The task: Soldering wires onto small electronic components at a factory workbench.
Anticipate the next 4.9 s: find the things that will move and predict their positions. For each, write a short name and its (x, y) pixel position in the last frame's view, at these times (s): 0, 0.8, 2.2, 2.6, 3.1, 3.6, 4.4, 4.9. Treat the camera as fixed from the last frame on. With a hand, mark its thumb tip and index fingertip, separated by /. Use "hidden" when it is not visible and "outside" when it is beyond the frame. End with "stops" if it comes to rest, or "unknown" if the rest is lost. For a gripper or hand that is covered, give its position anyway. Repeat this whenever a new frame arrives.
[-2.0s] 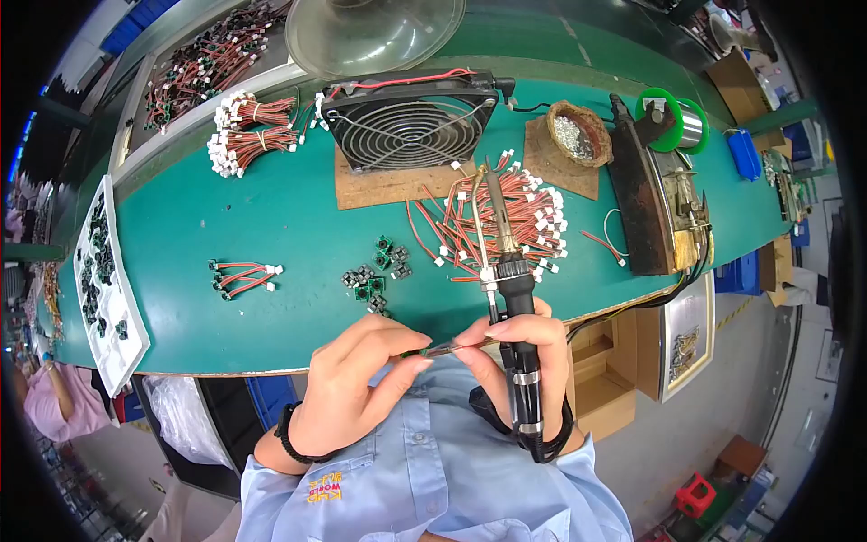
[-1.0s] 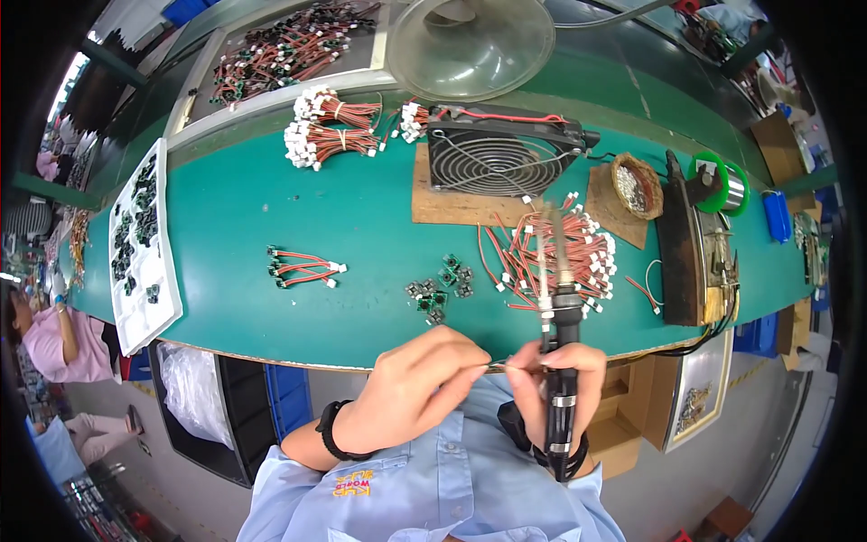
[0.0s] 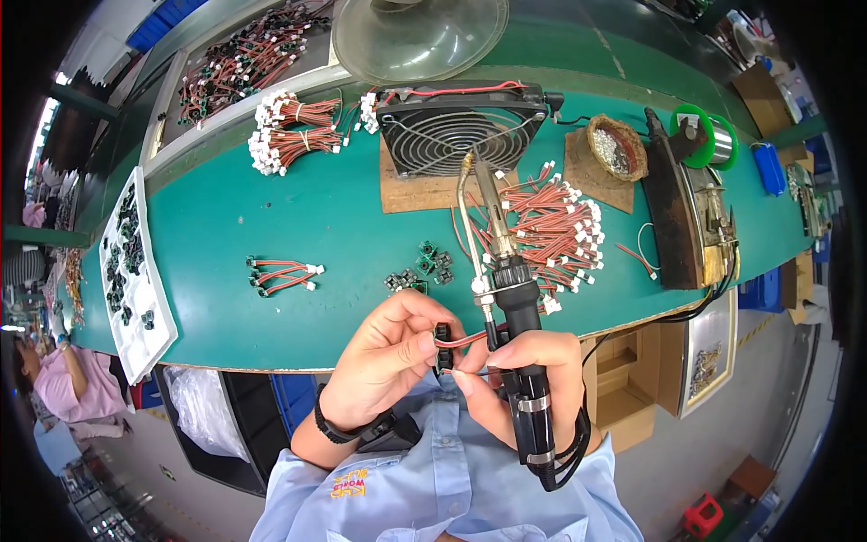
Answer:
black soldering iron with solder feed tube: (519, 309) (509, 309) (507, 314) (507, 314) (508, 311) (517, 310) (530, 308) (558, 358)
small green circuit board pair: (443, 348) (443, 348) (448, 351) (447, 353) (449, 352) (448, 352) (446, 350) (405, 306)
red and black wire with white plug: (467, 339) (465, 343) (470, 346) (470, 347) (471, 347) (475, 343) (481, 337) (423, 268)
red and black wire with white plug: (477, 373) (479, 374) (485, 371) (488, 372) (486, 369) (486, 364) (487, 357) (453, 285)
left hand: (425, 339)/(438, 317) (421, 341)/(437, 317) (423, 347)/(431, 321) (423, 349)/(426, 328) (428, 351)/(426, 330) unknown

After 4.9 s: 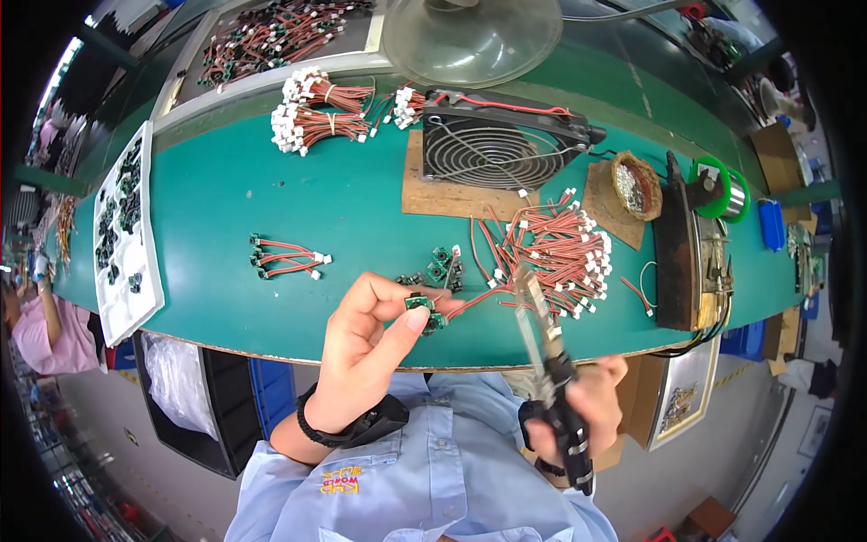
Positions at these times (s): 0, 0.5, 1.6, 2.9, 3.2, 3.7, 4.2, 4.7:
black soldering iron with solder feed tube: (558, 379) (512, 413) (516, 414) (618, 326) (550, 309) (541, 332) (620, 341) (608, 345)
small green circuit board pair: (425, 312) (426, 309) (430, 316) (364, 319) (255, 272) (258, 280) stops
red and black wire with white plug: (448, 276) (439, 272) (437, 276) (413, 277) (274, 239) (265, 240) stops
red and black wire with white plug: (474, 297) (472, 289) (475, 291) (447, 309) (289, 250) stops
left hand: (418, 311)/(413, 307) (418, 313)/(409, 308) (430, 323)/(413, 320) (341, 317)/(350, 305) (254, 286)/(248, 274) (443, 370)/(452, 331) (551, 278)/(580, 245) (525, 342)/(561, 320)
right hand: (513, 428)/(565, 385) (492, 444)/(510, 423) (493, 445)/(512, 428) (585, 324)/(608, 306) (524, 326)/(533, 312) (511, 348)/(526, 341) (579, 337)/(610, 344) (580, 344)/(602, 351)

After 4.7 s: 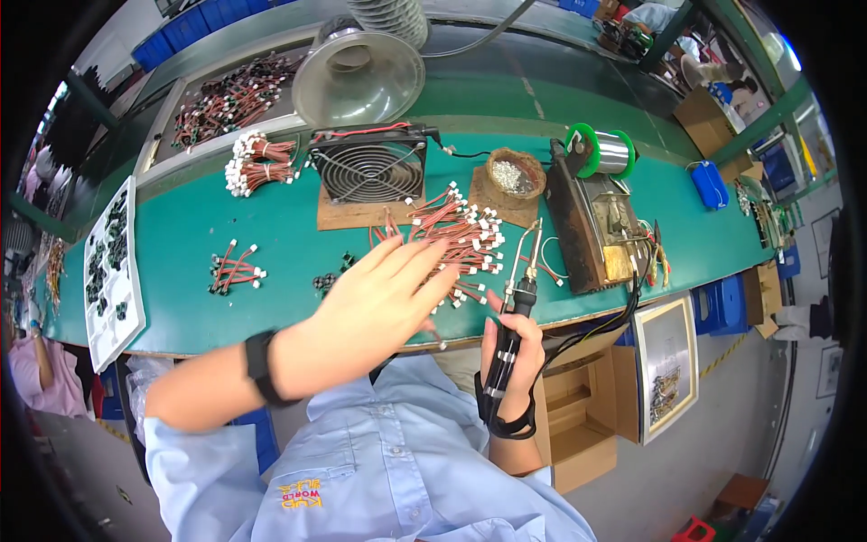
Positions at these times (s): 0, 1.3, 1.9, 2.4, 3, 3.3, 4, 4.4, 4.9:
black soldering iron with solder feed tube: (516, 314) (565, 397) (610, 343) hidden hidden hidden (554, 346) (462, 268) (469, 314)
left hand: (417, 309)/(438, 281) (453, 290)/(434, 251) (328, 469)/(329, 473) (351, 406)/(356, 415) (349, 416)/(362, 422) (356, 416)/(360, 422) (258, 397)/(258, 395) (344, 375)/(341, 360) (383, 341)/(381, 324)
right hand: (490, 320)/(508, 319) (549, 382)/(564, 378) (603, 321)/(617, 314) unknown

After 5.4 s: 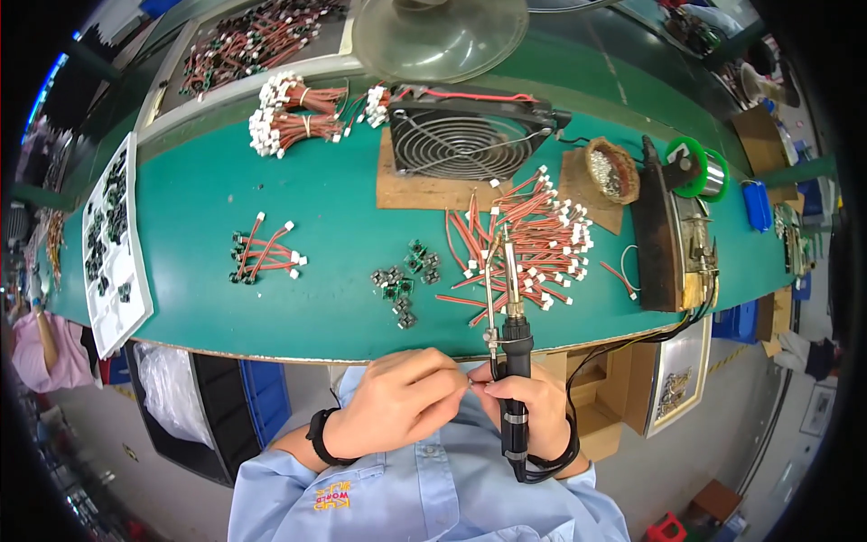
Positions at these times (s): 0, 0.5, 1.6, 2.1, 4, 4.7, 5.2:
black soldering iron with solder feed tube: (515, 350) (561, 343) (508, 319) (495, 320) (511, 321) (517, 402) (502, 404)
small green circuit board pair: (404, 314) hidden (423, 382) (422, 384) (442, 388) (417, 321) (420, 324)
red and black wire with white plug: (477, 382) hidden (453, 386) (450, 389) (472, 384) (458, 295) (460, 297)
left hand: (453, 394)/(457, 386) (434, 350)/(427, 335) (407, 364)/(432, 355) (400, 366)/(423, 352) (430, 381)/(428, 361) (412, 325)/(400, 314) (416, 328)/(402, 319)
right hand: (477, 392)/(495, 380) (496, 373)/(536, 363) (446, 392)/(492, 367) (433, 404)/(467, 370) (462, 387)/(501, 360) (494, 436)/(518, 403) (488, 437)/(498, 409)

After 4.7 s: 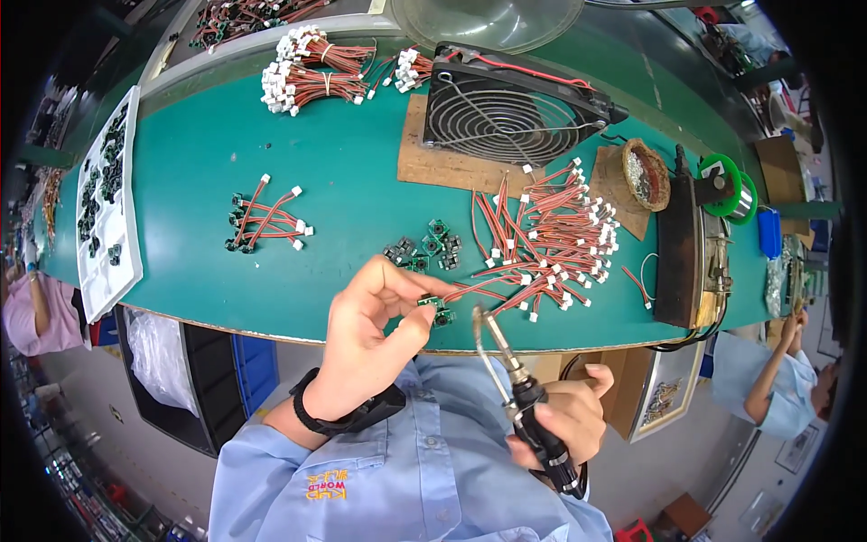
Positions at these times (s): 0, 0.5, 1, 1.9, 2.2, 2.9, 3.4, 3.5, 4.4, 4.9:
black soldering iron with solder feed tube: (528, 404) (512, 404) (513, 403) (516, 403) (516, 405) (518, 407) (592, 348) (572, 338) (600, 343) (563, 332)
small green circuit board pair: (435, 309) (437, 313) (438, 311) (442, 312) (443, 312) (446, 317) (387, 301) (349, 300) (464, 365) (469, 359)
red and black wire with white plug: (481, 285) (482, 287) (482, 283) (484, 284) (485, 285) (490, 289) (439, 269) (397, 258) (500, 361) (510, 343)
right hand: (499, 436)/(532, 406) (493, 436)/(510, 410) (494, 435)/(513, 407) (496, 437)/(517, 411) (495, 443)/(516, 415) (498, 445)/(520, 418) (553, 365)/(573, 349) (536, 347)/(553, 334) (549, 345)/(581, 360) (516, 354)/(546, 363)

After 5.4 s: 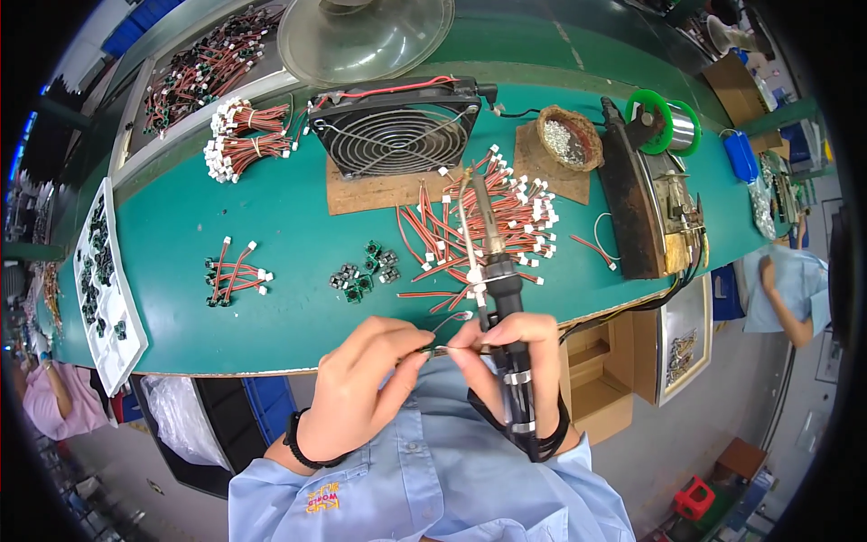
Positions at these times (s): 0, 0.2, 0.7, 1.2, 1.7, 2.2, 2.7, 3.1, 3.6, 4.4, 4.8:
black soldering iron with solder feed tube: (504, 306) (501, 302) (475, 312) (462, 318) (460, 316) (457, 316) (471, 311) (538, 307) (475, 391) stops
small green circuit board pair: (420, 351) (409, 352) (399, 355) (399, 356) (401, 357) (400, 358) (396, 357) (377, 323) (364, 306) (371, 311) (371, 310)
red and black wire with white plug: (447, 321) (442, 334) (428, 342) (421, 348) (421, 349) (420, 349) (422, 348) (398, 302) (366, 274) stops
red and black wire with white plug: (463, 350) (456, 353) (446, 375) (437, 383) (438, 381) (437, 377) (440, 372) (433, 319) (408, 282) stops
left hand: (417, 361)/(422, 340) (403, 357)/(402, 324) (385, 350)/(406, 325) (377, 347)/(400, 332) (381, 348)/(402, 335) (385, 357)/(399, 334) (385, 359)/(390, 334) (375, 322)/(373, 308) (364, 307)/(350, 297) (368, 310)/(350, 310) (368, 309)/(351, 310)
right hand: (456, 352)/(494, 329) (451, 355)/(494, 323) (423, 376)/(463, 338) (413, 386)/(442, 350) (415, 387)/(439, 345) (417, 383)/(437, 336) (421, 378)/(447, 329) (470, 373)/(517, 318) (471, 425)/(475, 397) stops

